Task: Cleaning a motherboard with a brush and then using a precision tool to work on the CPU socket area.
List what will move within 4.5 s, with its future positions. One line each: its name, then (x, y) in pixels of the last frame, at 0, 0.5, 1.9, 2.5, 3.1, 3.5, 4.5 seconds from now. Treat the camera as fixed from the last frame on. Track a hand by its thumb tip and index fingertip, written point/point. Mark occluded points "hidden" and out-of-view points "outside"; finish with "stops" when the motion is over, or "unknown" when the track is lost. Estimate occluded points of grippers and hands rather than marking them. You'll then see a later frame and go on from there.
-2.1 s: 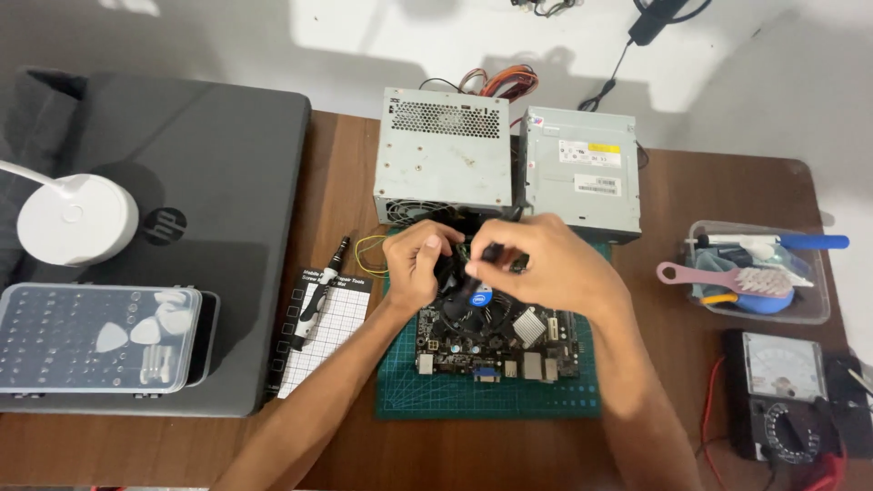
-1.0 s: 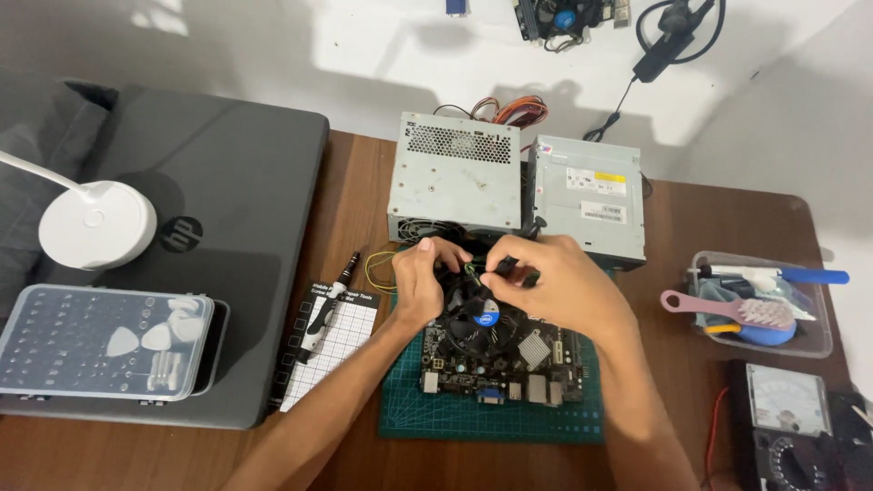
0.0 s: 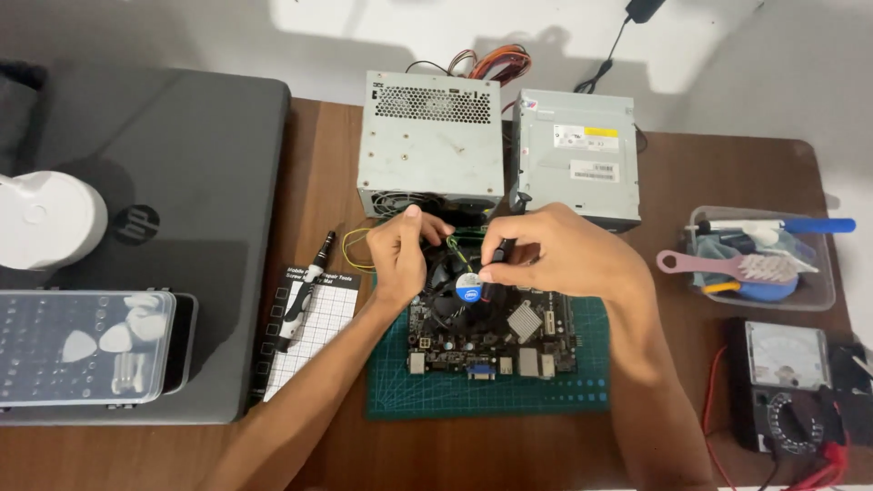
black pen-style cleaning brush: (503, 250) (500, 245) (508, 242) (507, 274) (506, 233) (524, 232) (505, 225)
left hand: (413, 206)/(439, 248) (420, 207)/(442, 246) (420, 207)/(442, 248) (418, 209)/(442, 247) (426, 208)/(442, 247) (423, 206)/(445, 246) (429, 214)/(441, 246)
right hand: (484, 275)/(480, 269) (486, 264)/(482, 258) (504, 268)/(486, 255) (499, 289)/(475, 275) (501, 259)/(488, 249) (515, 258)/(509, 252) (500, 244)/(499, 173)

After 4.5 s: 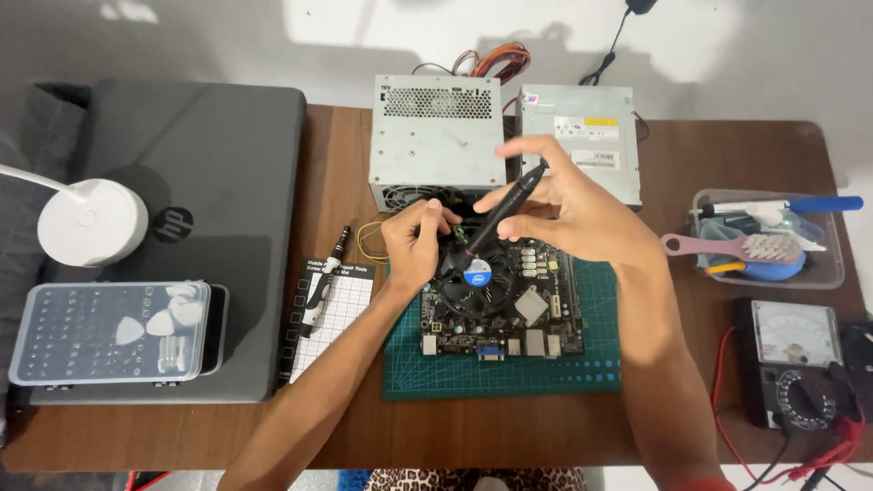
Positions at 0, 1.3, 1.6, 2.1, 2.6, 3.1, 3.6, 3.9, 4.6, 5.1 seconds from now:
black pen-style cleaning brush: (505, 209) (485, 229) (523, 224) (538, 215) (532, 215) (519, 217) stops
right hand: (501, 227)/(498, 161) (490, 188)/(478, 214) (524, 184)/(527, 209) (528, 176)/(533, 203) (529, 189)/(530, 206) (528, 178)/(518, 204) (527, 172)/(512, 197) (526, 195)/(515, 199) (501, 209)/(508, 201) (520, 184)/(513, 203)

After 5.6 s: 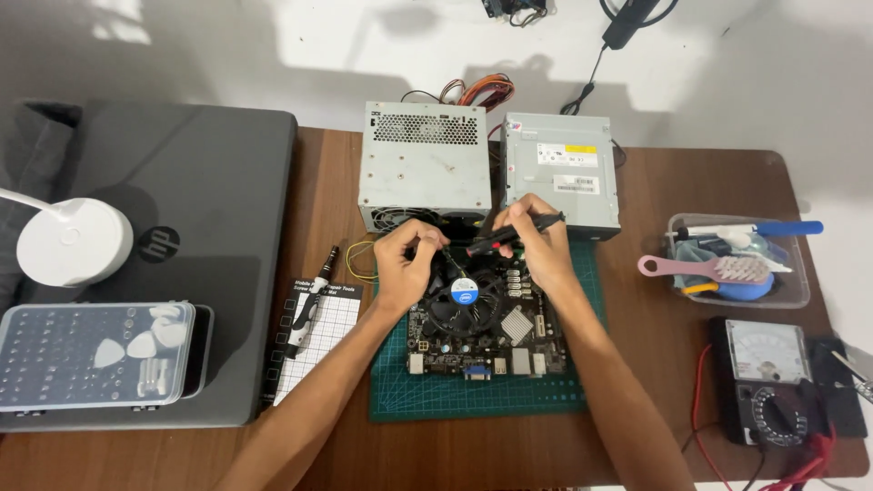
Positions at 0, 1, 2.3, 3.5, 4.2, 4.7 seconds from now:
right hand: (510, 202)/(507, 228) (501, 228)/(498, 226) (516, 215)/(495, 227) stops

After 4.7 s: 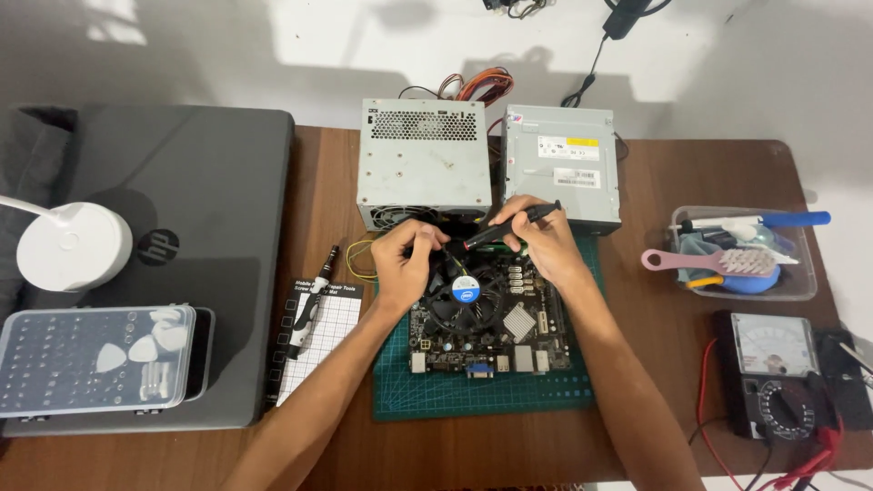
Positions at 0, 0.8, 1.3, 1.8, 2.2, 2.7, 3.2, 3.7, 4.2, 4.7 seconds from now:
left hand: (426, 220)/(440, 249) (421, 220)/(440, 252) (421, 236)/(438, 244) (422, 232)/(443, 246) (426, 235)/(449, 241) (426, 239)/(450, 241) (422, 242)/(447, 242) (423, 242)/(448, 243) (418, 236)/(443, 242) (430, 247)/(442, 234)

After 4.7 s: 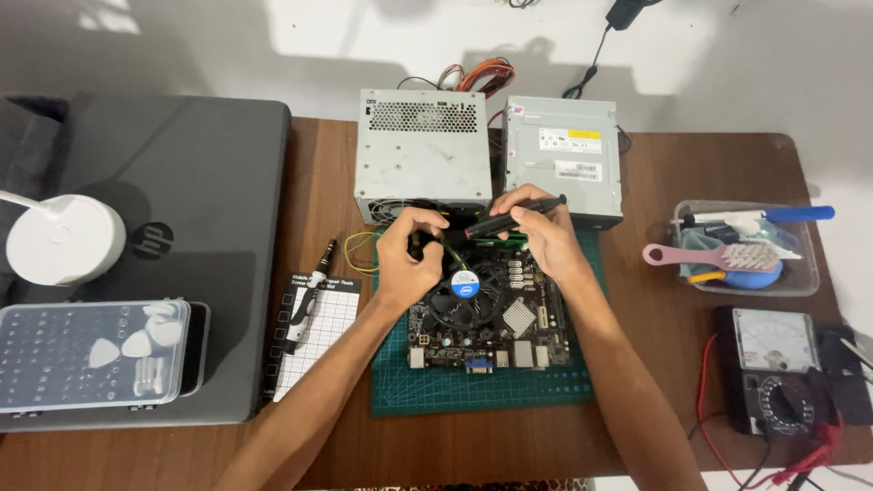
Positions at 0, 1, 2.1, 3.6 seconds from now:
left hand: (430, 240)/(442, 227) (421, 234)/(435, 232) (430, 238)/(436, 248) (435, 229)/(444, 240)
right hand: (511, 208)/(502, 212) (511, 198)/(498, 205) (538, 181)/(502, 199) (524, 199)/(502, 219)

